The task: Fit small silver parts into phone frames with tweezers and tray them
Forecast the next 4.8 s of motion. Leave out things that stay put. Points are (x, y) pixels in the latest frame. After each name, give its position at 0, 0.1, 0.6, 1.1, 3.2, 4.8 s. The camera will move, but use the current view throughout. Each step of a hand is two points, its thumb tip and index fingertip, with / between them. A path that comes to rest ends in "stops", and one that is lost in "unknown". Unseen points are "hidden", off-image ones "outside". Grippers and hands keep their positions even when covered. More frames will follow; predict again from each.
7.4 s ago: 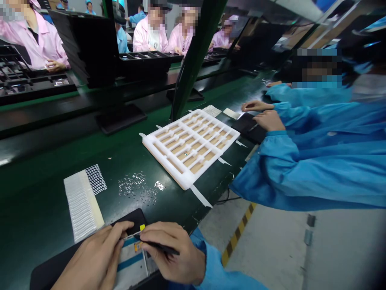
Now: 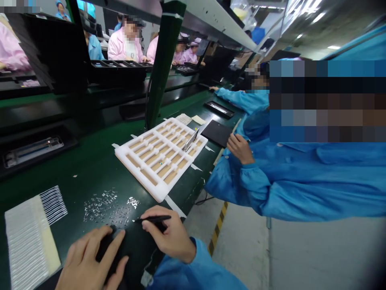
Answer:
black tweezers: (153, 218) (151, 213) (154, 210) (157, 214) (160, 206) (158, 227)
phone frame with blue strips: (191, 140) (191, 140) (191, 140) (191, 140) (203, 123) (100, 286)
left hand: (119, 251)/(124, 230) (118, 247)/(126, 225) (119, 244)/(131, 222) (118, 245)/(129, 222) (210, 117)/(201, 119) (87, 274)/(102, 261)
right hand: (142, 221)/(139, 219) (138, 218)/(139, 216) (143, 215)/(142, 214) (148, 218)/(142, 215) (144, 206)/(144, 203) (141, 234)/(139, 232)

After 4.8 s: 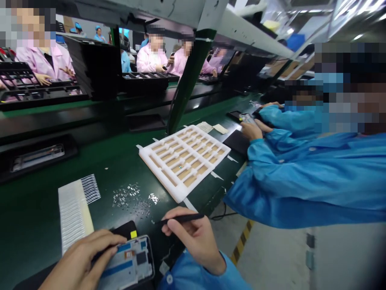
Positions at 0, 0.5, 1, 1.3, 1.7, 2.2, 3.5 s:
black tweezers: (181, 218) (147, 240) (149, 240) (149, 242) (150, 251) (151, 249) (161, 268)
phone frame with blue strips: (124, 263) (122, 273) (123, 272) (122, 272) (121, 274) (120, 274) (124, 271)
left hand: (118, 246)/(127, 240) (122, 247)/(132, 245) (123, 249)/(129, 249) (123, 247)/(128, 251) (124, 245)/(129, 249) (115, 254)/(129, 248) (128, 250)/(127, 259)
right hand: (165, 221)/(163, 221) (135, 247)/(131, 248) (135, 245)/(132, 248) (137, 246)/(132, 248) (137, 255)/(129, 250) (137, 252)/(130, 251) (135, 262)/(131, 265)

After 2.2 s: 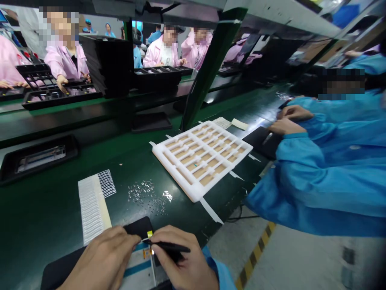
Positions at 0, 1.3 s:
black tweezers: (169, 246) (180, 266)
left hand: (132, 246)/(146, 242) (147, 244)/(145, 253)
right hand: (155, 247)/(148, 245) (153, 257)/(149, 259)

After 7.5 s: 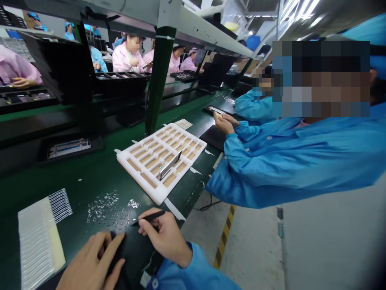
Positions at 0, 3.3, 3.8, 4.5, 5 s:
black tweezers: (149, 217) (150, 216) (153, 217) (132, 255) (123, 256)
phone frame with blue strips: (171, 165) hidden hidden outside outside
right hand: (138, 220)/(137, 222) (141, 218)/(139, 217) (140, 216)/(141, 215) (117, 260)/(115, 261) (108, 265)/(105, 266)

